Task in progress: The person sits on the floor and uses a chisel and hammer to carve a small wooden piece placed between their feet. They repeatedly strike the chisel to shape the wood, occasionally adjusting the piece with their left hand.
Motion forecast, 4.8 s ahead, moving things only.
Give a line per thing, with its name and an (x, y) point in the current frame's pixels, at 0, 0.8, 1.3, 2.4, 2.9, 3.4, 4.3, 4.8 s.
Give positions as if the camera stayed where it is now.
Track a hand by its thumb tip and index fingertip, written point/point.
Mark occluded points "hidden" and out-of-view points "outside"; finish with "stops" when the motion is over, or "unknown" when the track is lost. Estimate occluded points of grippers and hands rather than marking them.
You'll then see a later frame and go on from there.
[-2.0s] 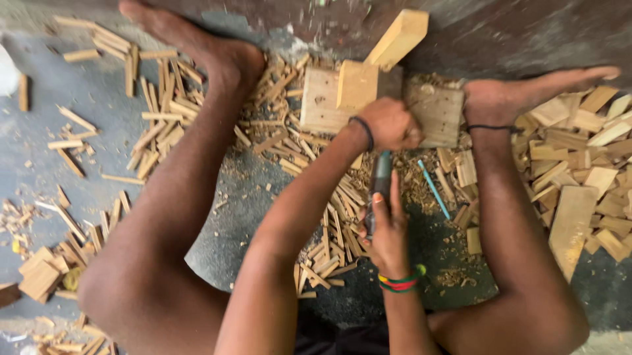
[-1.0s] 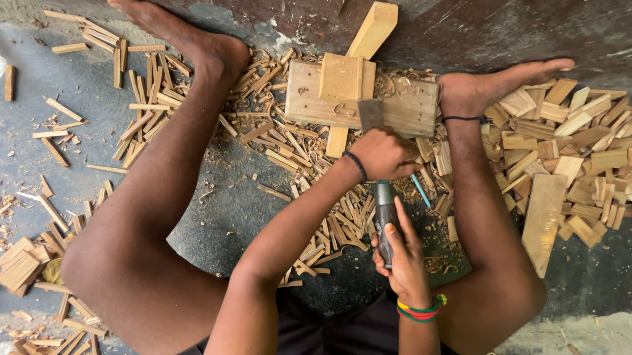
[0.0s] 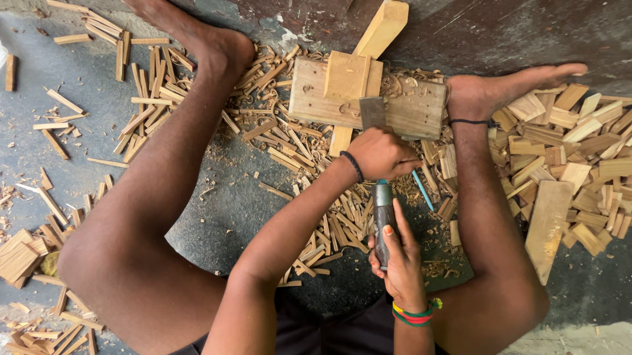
wide chisel with turquoise blade and dark handle: (381, 182) (379, 179) (377, 176) (371, 146) (389, 173) (370, 168) (389, 162) (390, 186)
left hand: (420, 168)/(411, 162) (416, 157)/(405, 158) (418, 154)/(403, 154) (403, 126)/(390, 126) (431, 161)/(422, 156) (405, 153)/(396, 149) (434, 145)/(428, 139) (429, 180)/(416, 170)
right hand: (387, 227)/(395, 200) (378, 229)/(393, 198) (377, 221)/(390, 192) (361, 187)/(380, 162) (393, 215)/(400, 190) (370, 214)/(382, 186) (389, 198)/(396, 172) (392, 232)/(403, 203)

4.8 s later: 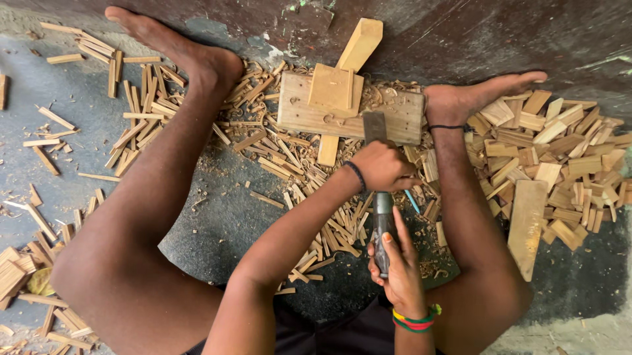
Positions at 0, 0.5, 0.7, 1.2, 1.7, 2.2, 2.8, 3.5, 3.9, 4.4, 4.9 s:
wide chisel with turquoise blade and dark handle: (381, 193) (374, 189) (373, 188) (373, 185) (368, 186) (362, 165) (377, 168) (370, 183) (364, 178) (353, 155) (382, 159)
left hand: (416, 186)/(405, 178) (408, 178)/(394, 175) (408, 176)/(396, 173) (408, 170)/(388, 171) (401, 166)/(383, 168) (385, 150)/(374, 154) (415, 155)/(405, 153) (403, 167)/(385, 168) (397, 165)/(390, 165) (385, 143)/(373, 146) (411, 151)/(395, 145)
right hand: (386, 236)/(394, 209) (379, 232)/(388, 204) (380, 231)/(388, 204) (376, 230)/(387, 202) (364, 228)/(379, 201) (358, 205)/(374, 180) (381, 206)/(389, 183) (375, 226)/(384, 198) (363, 221)/(376, 194) (348, 188)/(368, 165) (384, 196)/(390, 174)

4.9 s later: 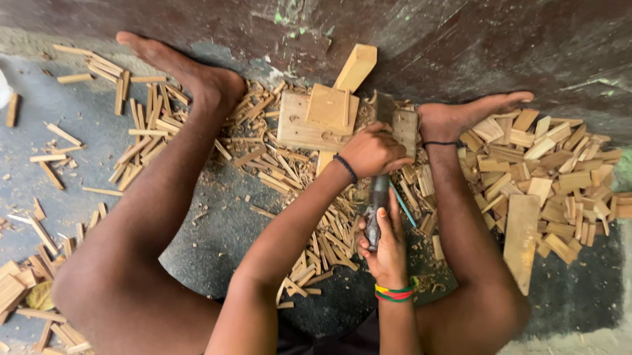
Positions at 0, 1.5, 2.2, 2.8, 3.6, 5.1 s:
wide chisel with turquoise blade and dark handle: (380, 174) (385, 195) (384, 193) (385, 194) (359, 196) (356, 166)
left hand: (408, 165)/(392, 159) (341, 129)/(341, 111) (349, 127)/(336, 108) (345, 130)/(334, 104) (388, 189)/(373, 179) (393, 148)/(381, 144)
right hand: (382, 210)/(389, 187) (380, 236)/(396, 212) (380, 233)/(395, 211) (380, 236)/(395, 212) (363, 241)/(371, 214) (362, 201)/(368, 179)

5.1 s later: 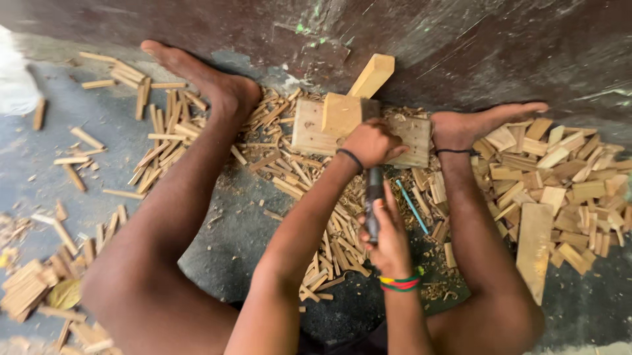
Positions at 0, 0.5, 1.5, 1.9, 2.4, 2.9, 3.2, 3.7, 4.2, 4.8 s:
wide chisel with turquoise blade and dark handle: (373, 169) (422, 197) (412, 193) (398, 193) (384, 200) (380, 195) (376, 196) (370, 178) (386, 177) (376, 183)
left hand: (410, 151)/(398, 147) (350, 138)/(351, 118) (359, 127)/(345, 114) (379, 138)/(361, 105) (417, 196)/(404, 186) (413, 184)/(399, 182) (411, 186)/(391, 184) (403, 162)/(388, 159) (423, 168)/(408, 160) (410, 171)/(396, 169)
right hand: (380, 203)/(385, 182) (416, 232)/(428, 212) (408, 233)/(418, 211) (396, 239)/(408, 211) (391, 244)/(396, 217) (385, 240)/(393, 212) (373, 243)/(387, 214) (359, 216)/(377, 193) (390, 210)/(394, 189) (377, 227)/(390, 200)

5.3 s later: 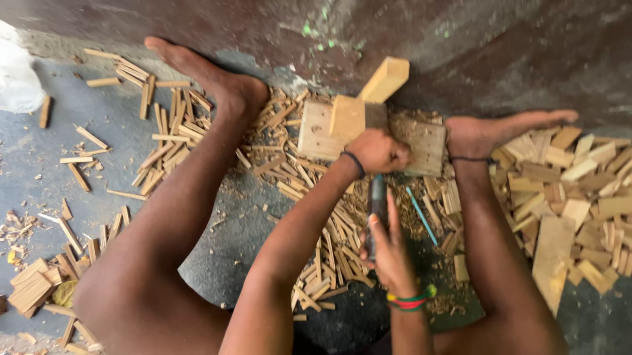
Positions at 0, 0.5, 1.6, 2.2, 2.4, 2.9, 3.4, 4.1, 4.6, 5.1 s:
wide chisel with turquoise blade and dark handle: (378, 175) (430, 195) (430, 219) (414, 215) (409, 212) (401, 210) (408, 204) (406, 205) stops
thin wooden strip: hidden hidden (371, 155) (322, 168) (195, 229) outside hidden hidden hidden hidden
left hand: (410, 159)/(395, 158) (393, 166)/(385, 158) (352, 165)/(348, 171) (306, 195)/(314, 203) (215, 148)/(212, 139) (193, 59)/(158, 47) (251, 195)/(236, 184) (282, 206)/(289, 198) (296, 212)/(291, 197) (301, 207)/(294, 200)
right hand: (373, 218)/(389, 194) (426, 237)/(433, 216) (400, 270)/(432, 241) (392, 256)/(406, 236) (382, 247)/(383, 245) (375, 237)/(377, 235) (386, 233)/(390, 232) (383, 233)/(384, 234) stops

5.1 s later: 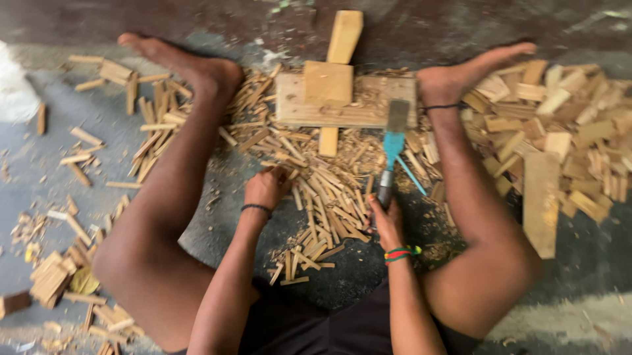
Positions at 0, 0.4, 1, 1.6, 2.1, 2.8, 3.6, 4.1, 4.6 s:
thin wooden strip: (290, 177) (300, 184) (331, 120) (354, 119) (355, 120) (326, 95) (332, 85) (336, 79) (339, 81)
left hand: (292, 182)/(284, 177) (304, 189)/(296, 182) (334, 124)/(327, 113) (353, 122)/(351, 117) (356, 125)/(351, 121) (336, 95)/(325, 95) (341, 71)/(330, 77) (332, 91)/(322, 77) (336, 101)/(325, 86)
right hand: (370, 198)/(374, 198) (365, 196)/(368, 196) (367, 200)/(369, 199) (364, 194)/(366, 196) (361, 193)/(365, 194) (359, 193)/(361, 194) (359, 193)/(362, 193) (368, 199)/(369, 190) (388, 195)/(385, 189)

